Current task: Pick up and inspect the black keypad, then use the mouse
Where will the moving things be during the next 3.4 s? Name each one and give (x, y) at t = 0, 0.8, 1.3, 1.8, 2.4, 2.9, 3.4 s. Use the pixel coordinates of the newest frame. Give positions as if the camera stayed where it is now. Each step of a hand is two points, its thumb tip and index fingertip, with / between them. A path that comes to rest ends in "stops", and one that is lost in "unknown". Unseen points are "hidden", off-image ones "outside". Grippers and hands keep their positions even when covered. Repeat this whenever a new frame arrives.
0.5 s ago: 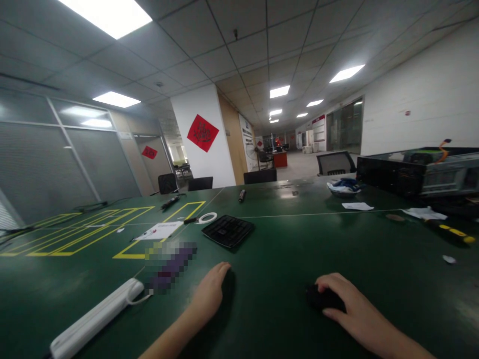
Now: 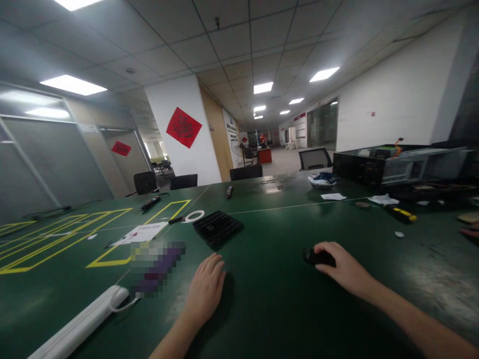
black keypad-like grid tray: (218, 228) (218, 228) (218, 228) (218, 228) (218, 228) (221, 226) (229, 226)
small black mouse-like device: (318, 257) (387, 249) (387, 249) (381, 249) (335, 247) stops
left hand: (225, 273)/(227, 265) (228, 274)/(229, 270) (276, 356)/(284, 304) outside/(284, 306) (217, 271)/(218, 276) (212, 225)/(211, 225) (224, 226)/(222, 225)
right hand: (322, 263)/(317, 251) (393, 311)/(385, 299) outside/(369, 322) (381, 254)/(380, 241) (335, 251)/(336, 241) (333, 251)/(333, 242) (333, 251)/(330, 239)

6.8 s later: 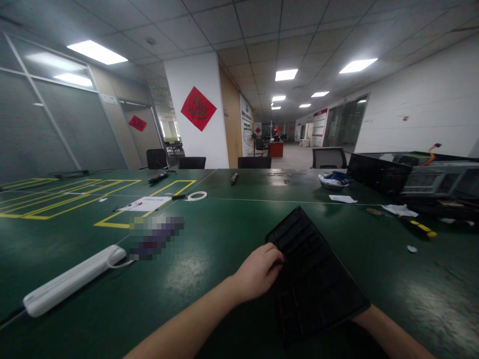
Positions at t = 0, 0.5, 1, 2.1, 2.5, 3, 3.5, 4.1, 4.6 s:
black keypad-like grid tray: (313, 276) (314, 275) (285, 243) (223, 209) (223, 209) (223, 209) (223, 209) (223, 209) (227, 211)
small black mouse-like device: hidden hidden (310, 272) (299, 272) (300, 272) (372, 242) (380, 244) (377, 244) (375, 242)
left hand: (278, 268)/(286, 267) (284, 270)/(281, 254) (264, 244)/(258, 237) (230, 267)/(230, 252) (252, 317)/(259, 281) (276, 353)/(286, 305) (241, 273)/(243, 254) (220, 247)/(218, 252) (216, 201)/(213, 201)

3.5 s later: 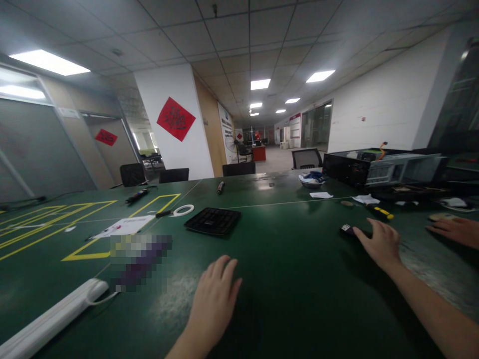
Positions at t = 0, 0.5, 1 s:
left hand: (237, 283)/(237, 263) (214, 261)/(212, 266) (205, 214)/(202, 214)
right hand: (356, 227)/(367, 219) (349, 229)/(359, 223) (347, 232)/(356, 226)

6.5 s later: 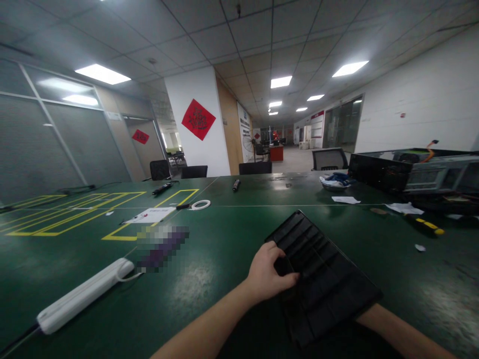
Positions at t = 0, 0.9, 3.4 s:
black keypad-like grid tray: (318, 276) (222, 215) (224, 218)
small black mouse-like device: hidden (306, 275) (323, 249)
left hand: (294, 273)/(284, 259) (225, 215)/(218, 219) (210, 210)/(210, 216)

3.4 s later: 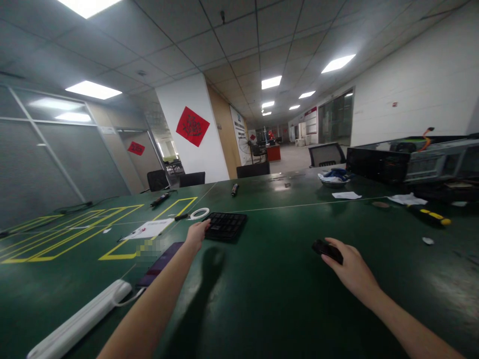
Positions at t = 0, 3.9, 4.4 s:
black keypad-like grid tray: (223, 226) (314, 276) (316, 277)
left hand: (209, 219)/(209, 226) (289, 273)/(290, 267) (286, 268)/(284, 259)

